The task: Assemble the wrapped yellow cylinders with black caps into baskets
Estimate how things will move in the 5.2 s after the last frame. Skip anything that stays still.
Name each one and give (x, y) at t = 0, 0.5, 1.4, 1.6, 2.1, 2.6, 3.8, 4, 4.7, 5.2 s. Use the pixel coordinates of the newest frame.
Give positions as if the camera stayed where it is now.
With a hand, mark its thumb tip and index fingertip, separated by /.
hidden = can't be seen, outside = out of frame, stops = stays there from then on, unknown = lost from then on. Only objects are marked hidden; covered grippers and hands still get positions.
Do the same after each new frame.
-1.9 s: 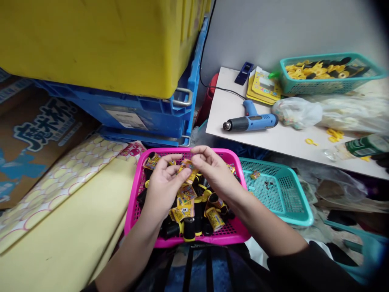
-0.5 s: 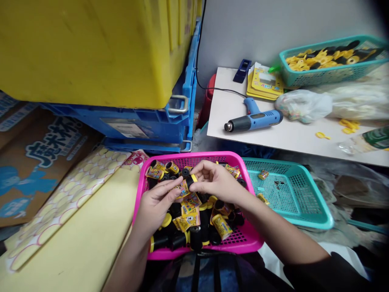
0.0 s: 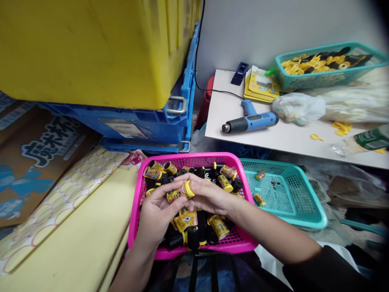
yellow printed sleeve: hidden hidden (185, 182) (180, 179) (167, 186) (174, 189) (176, 188) (174, 187) (177, 197) (177, 204)
black cylinder with yellow cap: hidden hidden hidden hidden (191, 183) (188, 184) (186, 186) (180, 183) (181, 195) (181, 203)
left hand: (185, 197)/(180, 185) (180, 194)/(177, 183) (191, 186)/(180, 167) (179, 179)/(171, 172) (163, 184)/(165, 180) (171, 187)/(175, 181) (174, 182)/(176, 176) (181, 187)/(178, 176) (189, 200)/(184, 187) (188, 208)/(184, 194)
right hand: (190, 186)/(176, 183) (187, 187)/(183, 181) (183, 183)/(186, 171) (185, 170)/(187, 167) (189, 188)/(185, 177) (191, 179)/(190, 177) (185, 178)/(188, 179) (182, 185)/(184, 178) (188, 189)/(176, 184) (187, 200)/(178, 189)

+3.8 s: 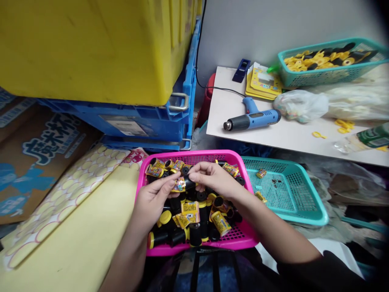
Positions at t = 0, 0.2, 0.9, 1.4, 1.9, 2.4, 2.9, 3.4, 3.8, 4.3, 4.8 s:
yellow printed sleeve: (178, 185) (176, 184) (180, 194) (180, 201) (181, 195) (181, 198) (162, 177) hidden hidden hidden hidden
black cylinder with yellow cap: (188, 183) (182, 181) (183, 192) (183, 200) (183, 194) (183, 196) (163, 176) hidden hidden hidden hidden
yellow printed sleeve: hidden hidden hidden hidden hidden hidden (188, 207) (191, 191) (189, 197) (189, 181) (185, 176)
left hand: (177, 179)/(178, 174) (183, 184)/(180, 173) (192, 197)/(186, 184) (191, 205)/(186, 191) (177, 202)/(178, 187) (178, 201)/(176, 189) (166, 180)/(163, 167) (185, 200)/(180, 183) (184, 201)/(177, 178) (190, 190)/(179, 168) (189, 182)/(179, 165)
right hand: (187, 175)/(190, 177) (184, 182)/(186, 176) (191, 186)/(178, 181) (190, 197)/(180, 186) (189, 197)/(186, 182) (191, 201)/(187, 186) (190, 211)/(196, 205) (198, 208)/(192, 207) (191, 190)/(187, 174) (196, 174)/(199, 176) (183, 169)/(186, 161)

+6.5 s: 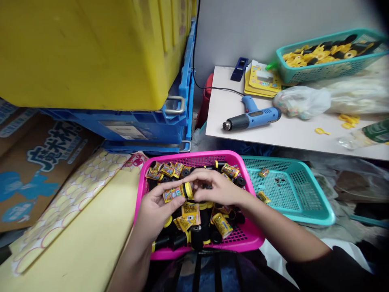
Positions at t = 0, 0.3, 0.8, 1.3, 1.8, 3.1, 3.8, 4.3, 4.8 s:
shallow teal basket: (287, 190) (287, 190) (287, 190) (287, 190) (272, 181) (286, 185) stops
yellow printed sleeve: (173, 194) (182, 199) (200, 191) (168, 162) hidden hidden hidden hidden hidden
black cylinder with yellow cap: (179, 192) (187, 196) (205, 192) (169, 162) hidden hidden hidden hidden hidden
wrapped yellow cylinder: (222, 225) (222, 225) (222, 225) (222, 225) (222, 225) (222, 225) (235, 209) (231, 207) hidden
handful of wrapped yellow cylinders: hidden (231, 170) (231, 170) (228, 168) (281, 173) hidden hidden hidden hidden
handful of wrapped yellow cylinders: hidden hidden hidden hidden (203, 161) (267, 179) hidden hidden hidden
wrapped yellow cylinder: hidden hidden hidden hidden hidden (156, 159) (276, 182) hidden hidden
left hand: (187, 196)/(183, 182) (196, 202)/(191, 187) (213, 191)/(201, 168) (169, 165)/(166, 154) (206, 165)/(201, 157) (159, 163)/(160, 157) (230, 212)/(237, 211) (230, 210)/(237, 205) (255, 181)/(257, 171)
right hand: (189, 199)/(183, 185) (196, 188)/(185, 189) (210, 204)/(205, 180) (230, 167)/(232, 159) (310, 171)/(315, 168) (266, 187)/(265, 176) (270, 188)/(270, 175) (280, 188)/(276, 182) (235, 198)/(223, 194)

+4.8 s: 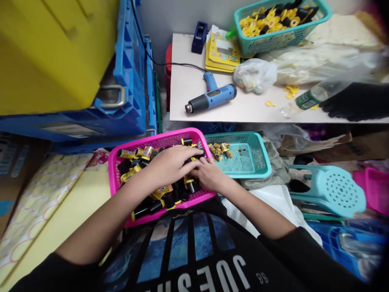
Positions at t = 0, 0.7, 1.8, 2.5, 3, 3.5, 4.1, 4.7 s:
wrapped yellow cylinder: hidden (146, 153) (146, 151) (146, 151) (132, 149) (174, 145) (234, 140) hidden
left hand: (199, 161)/(204, 152) (119, 157)/(124, 149) (143, 155)/(146, 152) (140, 155)/(141, 153) (134, 151)/(128, 142) (174, 163)/(174, 163) (115, 170)/(113, 161) (113, 169)/(112, 165)
right hand: (198, 174)/(190, 172) (221, 156)/(227, 144) (181, 146)/(183, 141) (199, 135)/(208, 124) (160, 152)/(162, 146) (172, 137)/(179, 133) (219, 137)/(228, 130) (190, 158)/(189, 144)

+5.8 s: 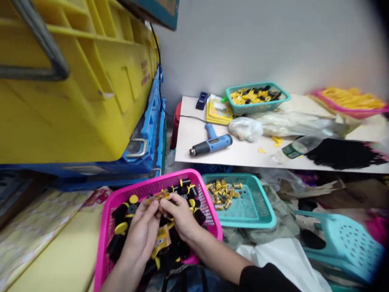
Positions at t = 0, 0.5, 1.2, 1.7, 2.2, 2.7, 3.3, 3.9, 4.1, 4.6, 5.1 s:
yellow printed sleeve: (161, 197) (156, 202) (150, 205) (150, 213) (151, 216) (148, 225) (152, 219) (132, 215) hidden hidden hidden
black cylinder with yellow cap: hidden hidden (171, 195) (166, 205) (162, 212) (155, 223) (157, 219) (134, 214) hidden hidden hidden
yellow printed sleeve: hidden hidden hidden hidden hidden hidden hidden (159, 207) (156, 202) (151, 216) (138, 211)
left hand: (158, 203)/(154, 200) (154, 205)/(150, 196) (141, 208)/(144, 206) (145, 214)/(149, 211) (147, 217)/(152, 209) (158, 230)/(158, 215) (151, 217)/(157, 207) (133, 209)/(136, 200) (148, 209)/(145, 195) (152, 221)/(152, 193) (139, 207)/(138, 205)
right hand: (159, 204)/(162, 206) (155, 207)/(164, 208) (165, 207)/(167, 195) (164, 220)/(158, 192) (163, 220)/(162, 204) (161, 214)/(152, 212) (164, 222)/(164, 202) (162, 201)/(165, 200) (157, 199)/(163, 203) (148, 219)/(153, 204) (182, 195)/(178, 187)

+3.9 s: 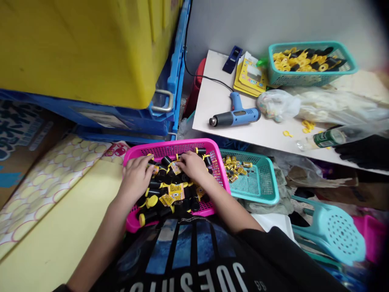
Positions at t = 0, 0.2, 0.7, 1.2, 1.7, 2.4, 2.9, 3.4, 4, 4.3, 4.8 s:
yellow printed sleeve: (176, 168) (176, 162) (173, 173) (160, 166) (162, 170) (165, 174) (163, 167) (163, 176) (168, 179) (167, 180) (158, 156)
black cylinder with yellow cap: hidden hidden hidden hidden (186, 162) (178, 172) (177, 168) (169, 176) (172, 179) (169, 179) (158, 156)
left hand: (153, 164)/(155, 158) (169, 167)/(165, 154) (174, 178)/(173, 153) (163, 163)/(160, 162) (163, 165)/(163, 163) (162, 167)/(166, 164) (168, 171)/(165, 158) (174, 182)/(169, 171) (179, 185)/(175, 173) (173, 179)/(172, 170) (165, 173)/(164, 166)
right hand: (178, 163)/(181, 163) (177, 160)/(181, 164) (171, 175)/(173, 164) (198, 161)/(195, 153) (183, 168)/(180, 154) (177, 176)/(177, 170) (177, 178)/(182, 166) (178, 179)/(171, 164) (180, 175)/(171, 170) (176, 173)/(172, 169) (195, 157)/(196, 152)

